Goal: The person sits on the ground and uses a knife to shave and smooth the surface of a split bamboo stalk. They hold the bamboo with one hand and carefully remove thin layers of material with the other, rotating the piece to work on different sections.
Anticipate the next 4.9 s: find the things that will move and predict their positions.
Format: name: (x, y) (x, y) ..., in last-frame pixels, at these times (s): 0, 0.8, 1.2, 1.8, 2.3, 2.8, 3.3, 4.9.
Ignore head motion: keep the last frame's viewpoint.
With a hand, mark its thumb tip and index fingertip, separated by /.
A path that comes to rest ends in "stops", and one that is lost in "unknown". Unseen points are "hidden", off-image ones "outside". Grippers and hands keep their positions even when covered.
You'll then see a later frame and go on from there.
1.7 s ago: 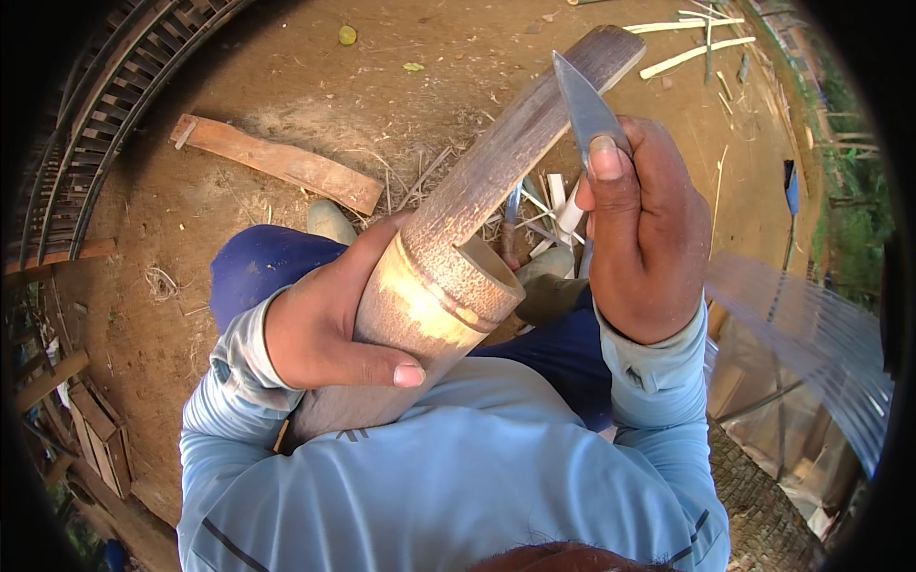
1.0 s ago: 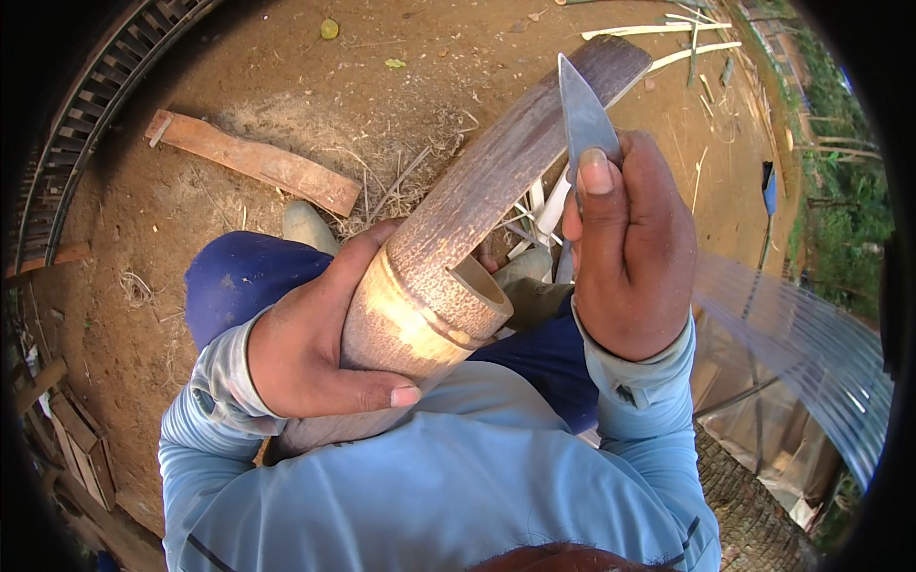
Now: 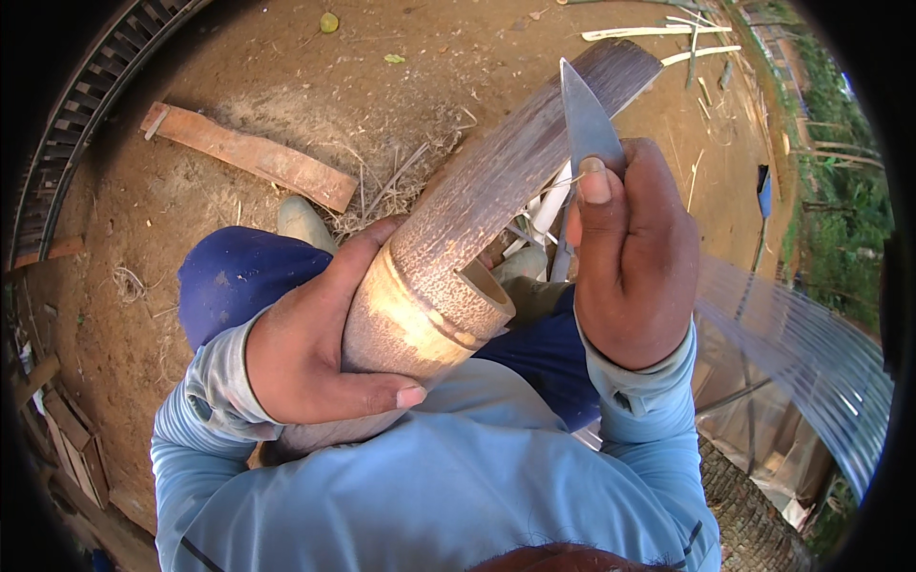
knife with dark handle: (597, 146) (563, 205) (594, 170) (569, 167) (539, 206) (506, 251) (588, 238) (564, 165)
right hand: (577, 168)/(599, 187) (546, 227)/(566, 239) (563, 206)/(583, 228) (537, 209)/(549, 230) (517, 258)/(531, 244) (499, 278)/(514, 266) (522, 305)/(537, 214) (544, 214)/(562, 223)

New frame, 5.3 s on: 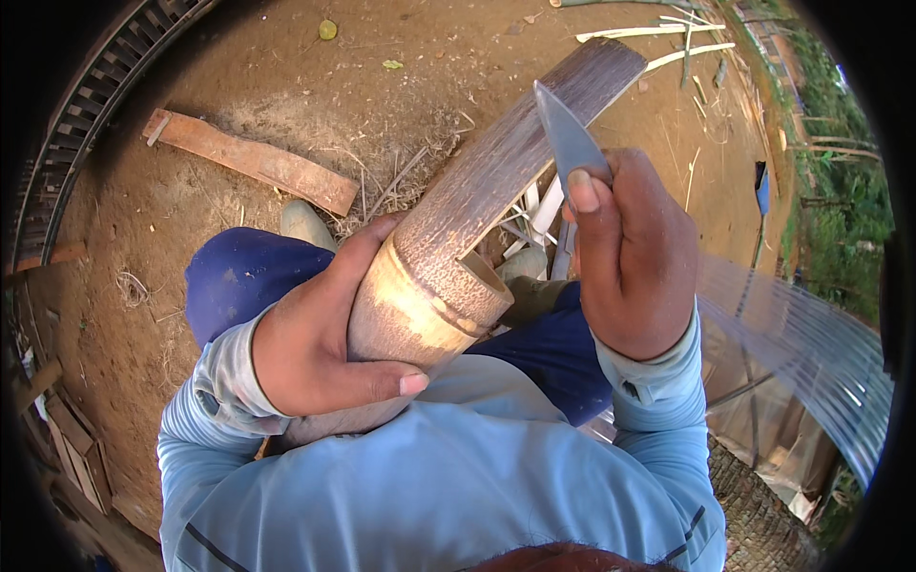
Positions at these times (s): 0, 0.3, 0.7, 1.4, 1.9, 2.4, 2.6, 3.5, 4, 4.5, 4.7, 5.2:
knife with dark handle: (581, 160) (581, 148) (574, 152) (573, 162) (570, 157) (576, 133) (569, 149) (584, 134) (544, 168) (518, 193) (500, 231) (496, 247)
right hand: (574, 179)/(585, 193) (568, 169)/(581, 185) (558, 176)/(574, 179) (562, 179)/(582, 195) (562, 176)/(577, 192) (565, 168)/(580, 186) (563, 180)/(577, 193) (545, 209)/(562, 212) (535, 221)/(547, 215) (526, 234)/(535, 224) (512, 248)/(520, 240) (514, 251)/(523, 244)

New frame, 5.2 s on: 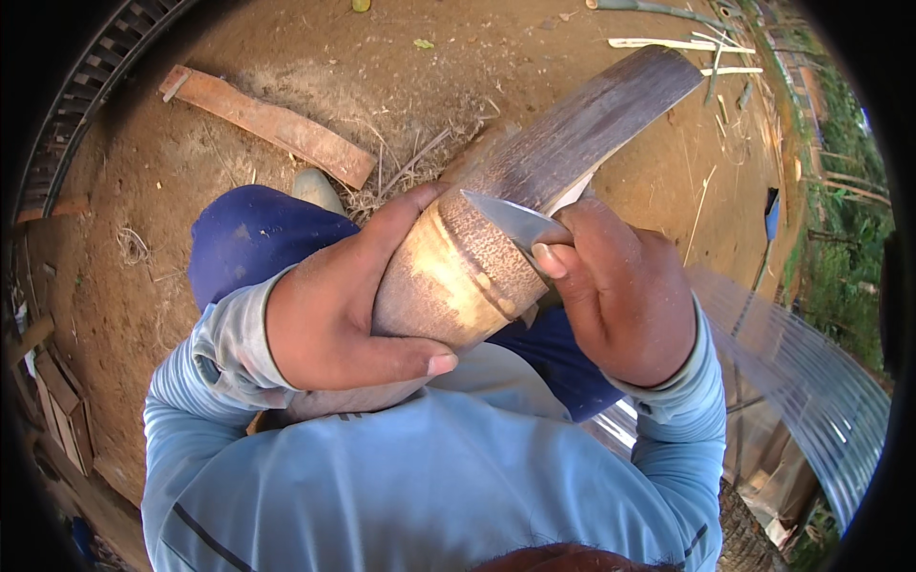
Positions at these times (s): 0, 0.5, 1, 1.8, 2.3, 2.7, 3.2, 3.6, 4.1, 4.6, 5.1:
knife with dark handle: (538, 230) (659, 195) (632, 195) (644, 159) (620, 173) (634, 155) (631, 161) (627, 166) (591, 193) (558, 227) (572, 215)
right hand: (557, 236)/(565, 231) (661, 189)/(626, 194) (629, 204)/(609, 215) (638, 179)/(646, 193) (618, 184)/(633, 200) (631, 177)/(637, 204) unknown

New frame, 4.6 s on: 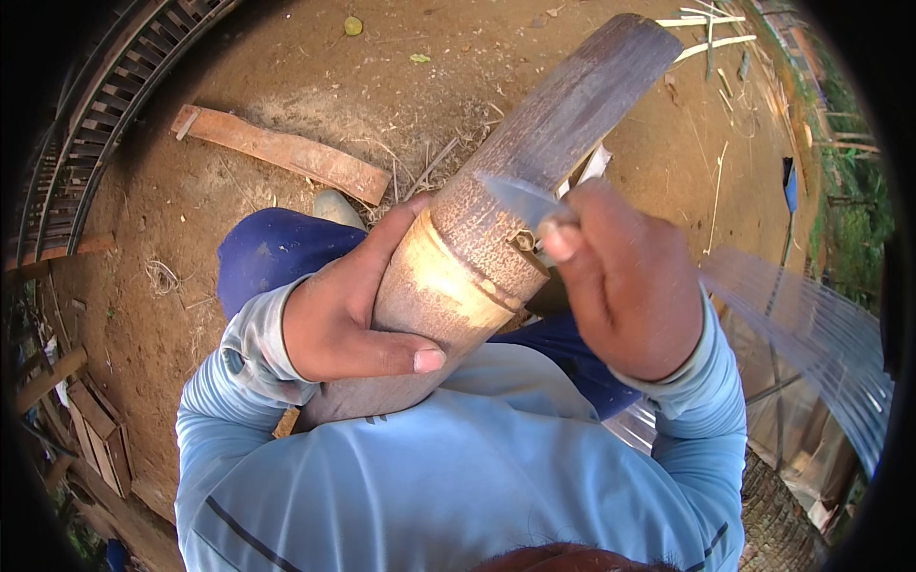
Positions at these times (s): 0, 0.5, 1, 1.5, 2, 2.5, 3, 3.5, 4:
split bamboo stalk: (474, 237) (475, 239) (471, 238) (478, 239) (478, 238) (456, 233) (450, 223) (444, 226) hidden
knife with dark handle: (544, 210) (556, 196) (583, 166) (545, 216) (605, 178) (541, 232) (647, 193) (587, 121) (554, 116)
left hand: (442, 367)/(449, 198) (442, 373)/(446, 202) (441, 370)/(450, 196) (444, 380)/(452, 201) (439, 385)/(454, 198) (435, 357)/(448, 199) (422, 354)/(431, 185) (421, 368)/(435, 198) unknown
right hand: (561, 206)/(580, 218) (558, 230)/(575, 228) (554, 229)/(564, 227) (552, 225)/(576, 226) (568, 226)/(593, 219) (497, 243)/(539, 236) (630, 211)/(631, 195) (593, 134)/(591, 143) (557, 130)/(563, 151)

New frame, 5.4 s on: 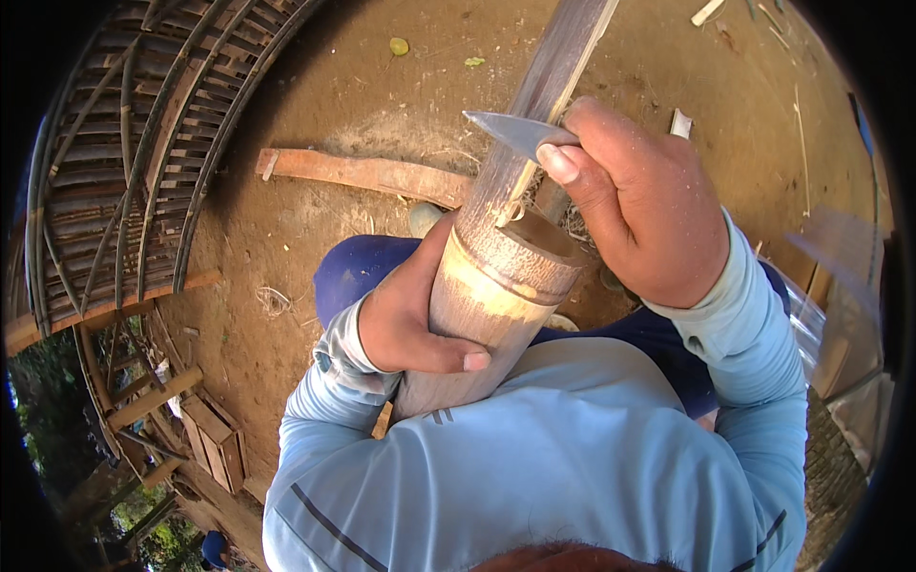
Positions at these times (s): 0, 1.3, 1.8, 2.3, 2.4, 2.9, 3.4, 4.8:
split bamboo stalk: (498, 237) (499, 233) (494, 231) (487, 226) stops
knife with dark handle: (544, 140) (633, 143) (628, 170) (564, 115) (560, 105) (541, 82) (531, 71) (513, 155)
left hand: (485, 366)/(494, 210) (486, 357)/(491, 200) (457, 309)/(410, 166) (488, 378)/(468, 219) (483, 378)/(482, 220) (462, 363)/(500, 237) (459, 358)/(495, 240) (467, 361)/(503, 241)
right hand: (548, 174)/(579, 184) (616, 154)/(608, 169) (628, 181)/(616, 189) (574, 139)/(583, 133) (572, 125)/(579, 126) (546, 106)/(569, 116) (543, 103)/(562, 105) (532, 164)/(554, 162)

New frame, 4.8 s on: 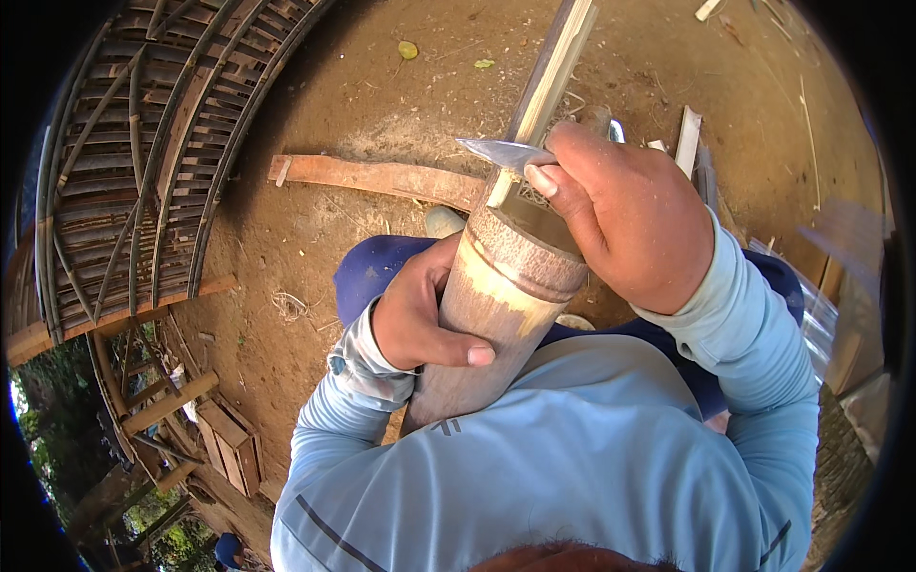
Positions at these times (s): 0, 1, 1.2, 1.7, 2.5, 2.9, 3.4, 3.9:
knife with dark handle: (531, 159) (540, 143) (553, 131) (550, 135) (545, 149) (540, 160) (532, 198) (580, 157)
right hand: (550, 167)/(571, 165) (556, 158)/(581, 163) (569, 136)/(589, 142) (561, 146)/(586, 152) (556, 162)/(580, 167) (544, 179)/(569, 181) (551, 211)/(568, 203) (576, 170)/(589, 194)

